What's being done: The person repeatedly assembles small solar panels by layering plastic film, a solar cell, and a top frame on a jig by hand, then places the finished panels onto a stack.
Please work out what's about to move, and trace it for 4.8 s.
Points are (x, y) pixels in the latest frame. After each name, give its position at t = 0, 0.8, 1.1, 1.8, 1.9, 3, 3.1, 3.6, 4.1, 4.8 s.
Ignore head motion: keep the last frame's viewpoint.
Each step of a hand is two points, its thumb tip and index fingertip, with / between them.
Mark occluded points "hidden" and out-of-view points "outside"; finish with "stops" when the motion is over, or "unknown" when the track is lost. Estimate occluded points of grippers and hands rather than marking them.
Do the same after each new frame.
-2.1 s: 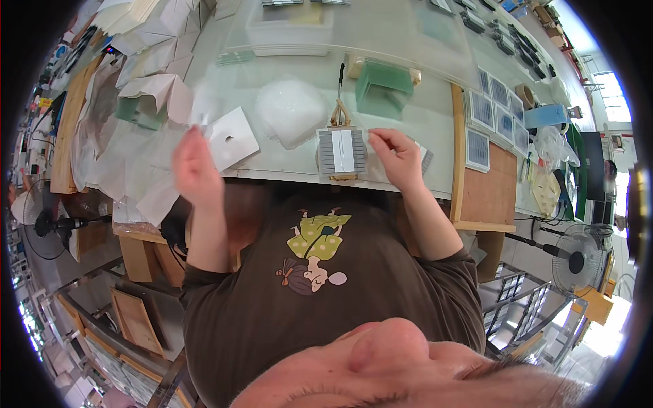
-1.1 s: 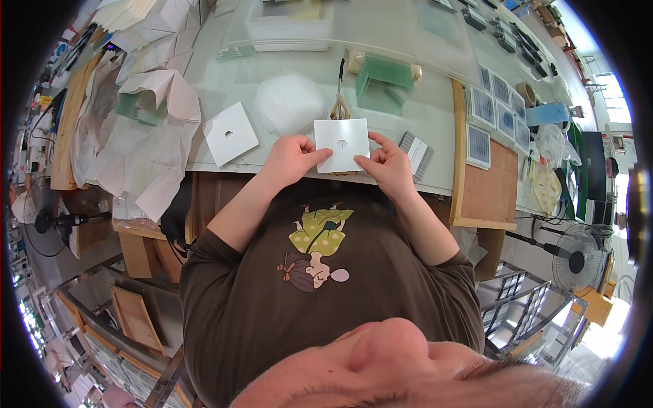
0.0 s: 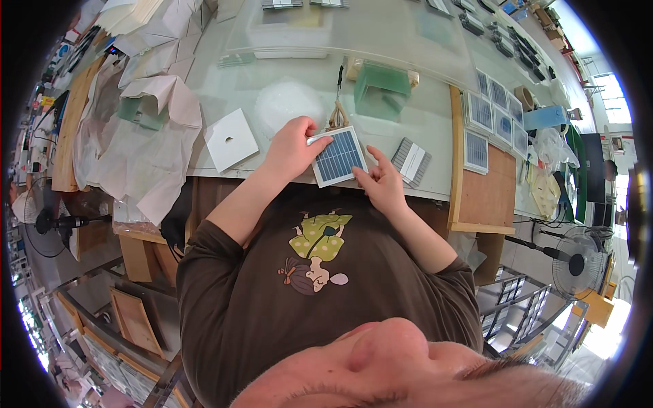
small blue solar panel: (338, 156) (335, 157) (336, 156) (337, 156) (337, 156) (362, 163) (385, 161) (391, 157) (468, 150) (485, 155)
translucent plastic film sheet: hidden hidden hidden hidden hidden hidden hidden (295, 112) (278, 111) (283, 111)
left hand: (326, 139)/(312, 128) (314, 173)/(318, 180) (315, 173)/(318, 180) (312, 172)/(316, 181) (315, 174)/(318, 184) (304, 145)/(296, 150) (299, 126)/(291, 126) (286, 117)/(283, 118) (252, 105)/(257, 106) (259, 112)/(267, 109)
right hand: (357, 172)/(369, 149) (362, 167)/(367, 150) (362, 166)/(367, 150) (374, 158)/(373, 148) (372, 158)/(371, 147) (382, 171)/(384, 169) (400, 172)/(401, 170) (410, 170)/(411, 168) (479, 165)/(478, 163) (398, 106)/(410, 89)

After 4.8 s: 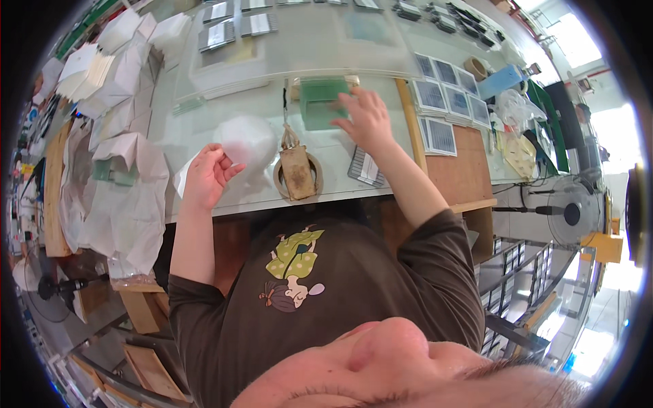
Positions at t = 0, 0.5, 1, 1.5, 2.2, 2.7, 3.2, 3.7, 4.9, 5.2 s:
translucent plastic film sheet: (237, 146) (225, 168) (233, 173) (235, 190) (291, 180) (301, 172) stops
clear square glass pane: (326, 97) (342, 81) (303, 169) (296, 172) hidden hidden hidden hidden hidden hidden
left hand: (216, 151)/(222, 147) (202, 147)/(226, 150) (212, 149)/(236, 148) (226, 174)/(233, 171) (286, 177)/(286, 173) (292, 166)/(274, 155) (295, 167)/(274, 155) (289, 168)/(267, 153) (284, 208)/(283, 199) (283, 207)/(283, 201)
right hand: (344, 113)/(351, 93) (365, 76)/(365, 75) (324, 173)/(324, 163) (433, 137)/(452, 133) (312, 179)/(312, 161) (324, 171)/(330, 152) (324, 172)/(327, 153) (340, 164)/(345, 147) (377, 146)/(378, 139) (379, 142)/(380, 137)

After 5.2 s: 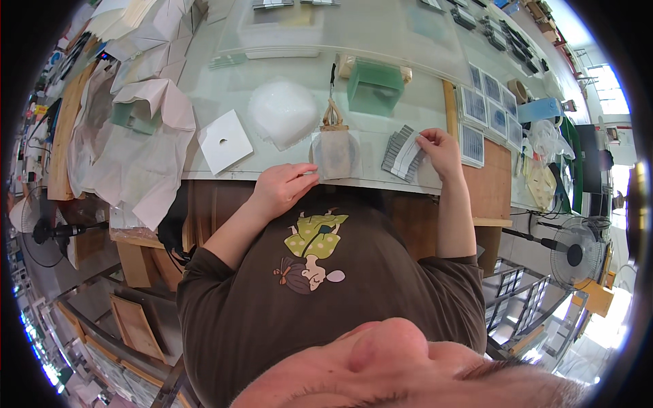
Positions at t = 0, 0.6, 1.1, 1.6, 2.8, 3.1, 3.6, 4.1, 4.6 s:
small solar cell panel: (404, 154) (338, 154) (336, 154) (337, 153) (337, 154) (337, 154) hidden hidden hidden
white square backsheet with hole: (225, 142) (225, 142) (225, 142) (225, 142) (222, 141) (200, 137) (333, 142) (338, 153) (337, 154)
left hand: (312, 184)/(314, 178) (312, 183)/(314, 179) (312, 183)/(318, 178) (310, 184)/(318, 178) (228, 165)/(218, 156) (201, 144)/(200, 141) (312, 147)/(301, 139) (325, 161)/(310, 169) (319, 167)/(319, 153)
right hand: (418, 139)/(419, 135) (341, 137)/(341, 133) (341, 136)/(340, 130) (368, 136)/(361, 129) (374, 133)/(368, 127) (376, 135)/(371, 129) (354, 156)/(353, 146) (354, 167)/(361, 147) (361, 178)/(355, 163)

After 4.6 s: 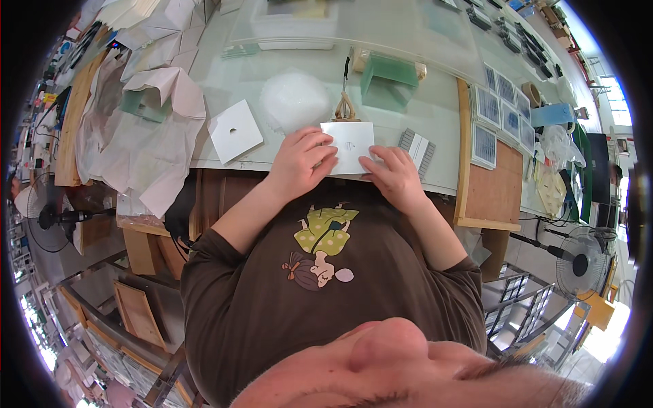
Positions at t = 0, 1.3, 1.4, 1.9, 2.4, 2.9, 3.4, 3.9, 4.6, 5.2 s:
small solar cell panel: hidden (343, 155) (343, 156) (346, 162) (345, 163) (345, 163) (345, 163) stops
left hand: (329, 160)/(329, 147) (324, 167)/(325, 174) (323, 169)/(324, 175) (323, 173)/(323, 178) (323, 173)/(324, 178) (323, 173)/(323, 178) (324, 172)/(324, 176) (324, 176)/(324, 181) stops
right hand: (372, 174)/(366, 158) (370, 160)/(374, 144) (375, 150)/(378, 135) (374, 145)/(371, 135) (373, 141)/(371, 134) (381, 145)/(377, 136) (374, 145)/(371, 140) (374, 150)/(371, 145) (374, 152)/(371, 147) (381, 148)/(377, 141)

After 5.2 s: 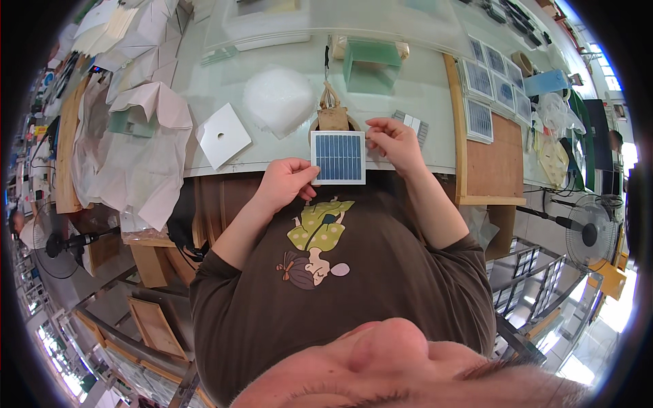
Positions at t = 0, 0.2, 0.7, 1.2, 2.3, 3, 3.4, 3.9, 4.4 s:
small solar cell panel: (338, 157) (337, 157) (337, 153) (332, 139) (341, 150) (324, 153) stops
left hand: (317, 169)/(318, 174) (315, 168)/(318, 174) (312, 168)/(314, 173) (310, 155)/(306, 158) (314, 168)/(308, 168) (294, 142)/(299, 137) (299, 132)/(303, 129) stops
right hand: (372, 133)/(368, 126) (372, 144)/(372, 137) (362, 155)/(371, 149) (356, 137)/(370, 138) (368, 156)/(363, 148) (364, 151)/(362, 148) (364, 154)/(362, 147) (363, 159)/(362, 146) (363, 161)/(363, 147)

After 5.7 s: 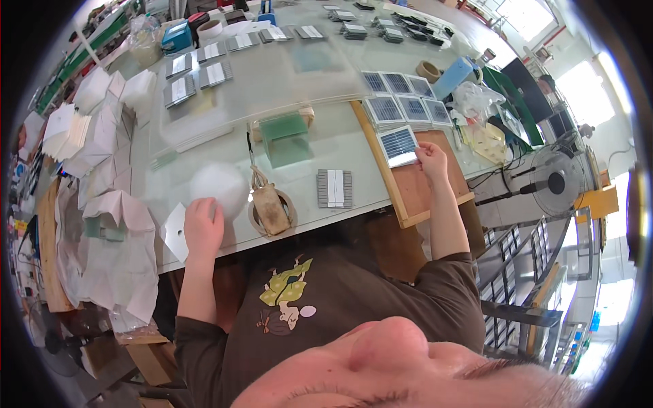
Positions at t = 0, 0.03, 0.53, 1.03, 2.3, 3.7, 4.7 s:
translucent plastic film sheet: hidden hidden (221, 190) (202, 186) (272, 219) (252, 273) (249, 270)
clear square glass pane: hidden hidden (282, 130) (293, 108) (271, 212) (285, 246) (279, 248)
left hand: (217, 206)/(212, 200) (216, 205)/(211, 200) (213, 202)/(211, 201) (188, 198)/(194, 193) (260, 220)/(260, 225) (258, 246)/(263, 249) (246, 245)/(253, 246)
right hand: (415, 149)/(415, 146) (413, 149)/(414, 147) (299, 144)/(300, 129) (309, 105)/(309, 105) (285, 218)/(285, 198) (305, 209)/(300, 205) (311, 235)/(304, 216)

